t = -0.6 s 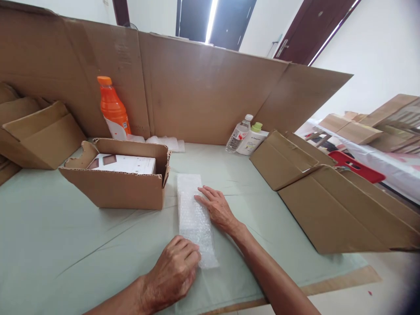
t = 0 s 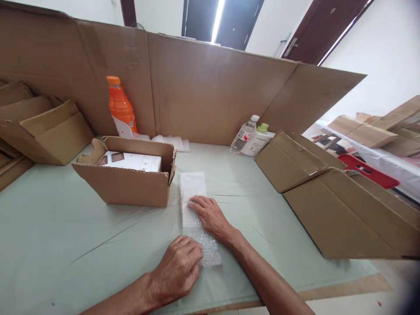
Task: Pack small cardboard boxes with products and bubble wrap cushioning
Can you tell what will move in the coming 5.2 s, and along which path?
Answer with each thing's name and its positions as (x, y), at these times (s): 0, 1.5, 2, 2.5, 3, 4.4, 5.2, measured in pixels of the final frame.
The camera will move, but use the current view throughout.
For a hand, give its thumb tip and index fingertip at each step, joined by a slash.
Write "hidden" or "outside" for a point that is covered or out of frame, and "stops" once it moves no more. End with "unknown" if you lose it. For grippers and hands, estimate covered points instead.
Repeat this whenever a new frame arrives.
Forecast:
bubble wrap sheet: (199, 220) (194, 199) (197, 220) (197, 211) (194, 237) (171, 259) (179, 154)
bubble wrap sheet: (192, 186) (193, 193) (197, 215) (198, 209) (193, 237) (166, 261) (176, 153)
left hand: (198, 265)/(205, 262) (184, 219)/(185, 198) (183, 234)/(186, 215) (185, 224)/(190, 207) (182, 228)/(188, 219) (152, 277)/(154, 276) (145, 216)/(153, 211)
right hand: (198, 210)/(186, 206) (207, 222)/(195, 216) (208, 238)/(199, 225) (204, 231)/(194, 220) (203, 235)/(197, 223) (176, 268)/(177, 226) (178, 152)/(180, 147)

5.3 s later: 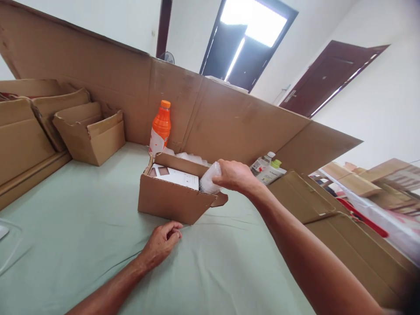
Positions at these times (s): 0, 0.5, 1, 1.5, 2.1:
cardboard box with white product carton: (176, 191) (176, 191) (176, 191) (176, 191) (208, 207)
bubble wrap sheet: (210, 179) (209, 181) (202, 184) (203, 185) (228, 199)
bubble wrap sheet: (210, 179) (209, 181) (202, 184) (203, 185) (228, 199)
left hand: (178, 234)/(183, 229) (180, 235)/(184, 233) (180, 235)/(186, 233) (179, 238)/(185, 236) (182, 224)/(171, 202)
right hand: (217, 180)/(218, 174) (212, 181)/(214, 173) (205, 183)/(202, 181) (207, 187)/(206, 185) (223, 223)/(221, 220)

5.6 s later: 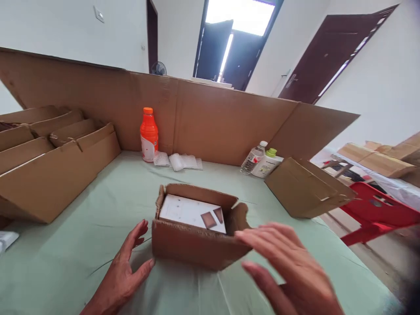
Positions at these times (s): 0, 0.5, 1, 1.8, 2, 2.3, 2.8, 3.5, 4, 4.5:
cardboard box with white product carton: (198, 229) (180, 221) (171, 188) (169, 186) stops
bubble wrap sheet: (184, 162) (184, 162) (184, 162) (209, 170) (211, 208) (213, 203) (213, 203) (204, 222) (201, 253) (204, 236)
left hand: (149, 255)/(141, 223) (147, 244)/(144, 230) (147, 206)/(143, 197) (148, 207)/(143, 203) (147, 207)/(141, 199) (145, 211)/(129, 194) (150, 241)/(141, 218) (174, 257)/(183, 236) (175, 294)/(197, 284) (189, 253)/(199, 243)
right hand: (240, 258)/(230, 238) (205, 257)/(205, 239) (204, 195)/(200, 196) (217, 179)/(217, 177) (219, 220)/(219, 212) (225, 209)/(222, 204) (234, 230)/(226, 220) (209, 240)/(208, 235) (211, 224)/(207, 215) (237, 272)/(231, 257)

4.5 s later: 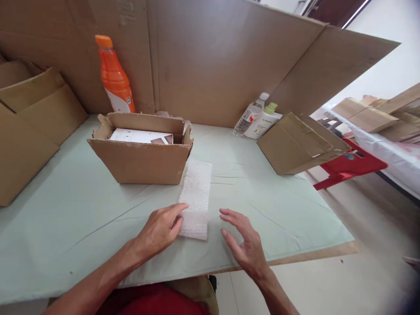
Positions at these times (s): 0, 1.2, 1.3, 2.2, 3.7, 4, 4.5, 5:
bubble wrap sheet: (195, 199) (191, 207) (187, 219) (182, 226) (192, 136) (182, 137) (181, 141) (181, 141)
left hand: (178, 217)/(189, 207) (173, 238)/(183, 216) (170, 244)/(182, 224) (168, 227)/(172, 211) (149, 189)/(156, 183) (149, 190)/(156, 184) (145, 192)/(153, 188) (109, 186)/(115, 177)
right hand: (226, 229)/(220, 218) (200, 236)/(192, 229) (199, 241)/(191, 234) (194, 243)/(190, 229) (193, 123)/(193, 129) (179, 132)/(177, 134) unknown

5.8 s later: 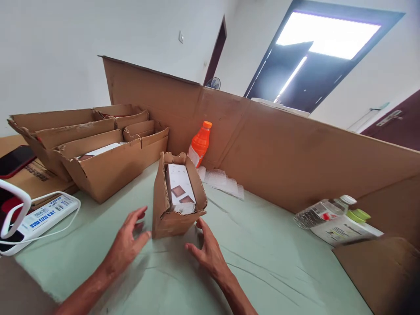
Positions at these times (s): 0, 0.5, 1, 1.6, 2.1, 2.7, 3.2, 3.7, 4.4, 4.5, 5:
cardboard box with white product carton: (177, 197) (166, 172) (165, 150) (165, 154) stops
cardboard box with purple-white tissue packs: (384, 276) (384, 276) (384, 276) (384, 276) outside (395, 314) (253, 272) (213, 213) (212, 213) (211, 213) (208, 220)
bubble wrap sheet: hidden hidden (220, 183) (220, 183) (220, 183) (220, 183) (220, 183) (220, 183) (223, 178) (237, 187) (304, 308)
left hand: (149, 226)/(147, 208) (148, 193)/(150, 183) (151, 186)/(150, 174) (159, 194)/(159, 190) outside (211, 310)/(214, 277) (185, 273)/(182, 250) (176, 229)/(171, 218) (175, 228)/(171, 215) (176, 228)/(171, 214) (176, 232)/(169, 215)
right hand: (187, 242)/(193, 221) (165, 200)/(171, 191) (162, 175)/(169, 168) (163, 293)/(164, 268) outside outside (285, 306)/(265, 289) (244, 217)/(236, 226) (236, 179)/(235, 180) (259, 197)/(257, 198) outside

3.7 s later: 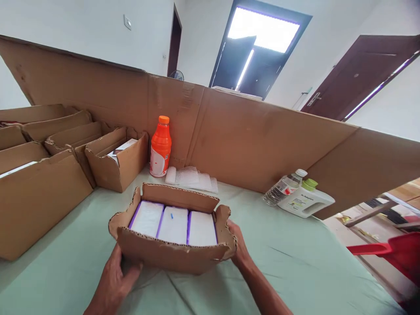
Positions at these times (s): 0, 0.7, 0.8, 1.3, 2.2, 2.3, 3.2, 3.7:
cardboard box with purple-white tissue packs: (172, 232) (175, 227) (173, 229) (166, 244) (185, 232) (189, 230) stops
bubble wrap sheet: (193, 179) (192, 174) (207, 182) (283, 289) outside outside outside outside
left hand: (139, 255)/(135, 240) (139, 253)/(134, 236) (140, 253)/(135, 234) (136, 263)/(129, 240) (152, 243)/(148, 221) (141, 245)/(136, 220) outside/(170, 313) outside
right hand: (216, 216)/(211, 226) (203, 174)/(204, 175) (227, 191)/(227, 191) outside outside outside outside/(185, 310) outside

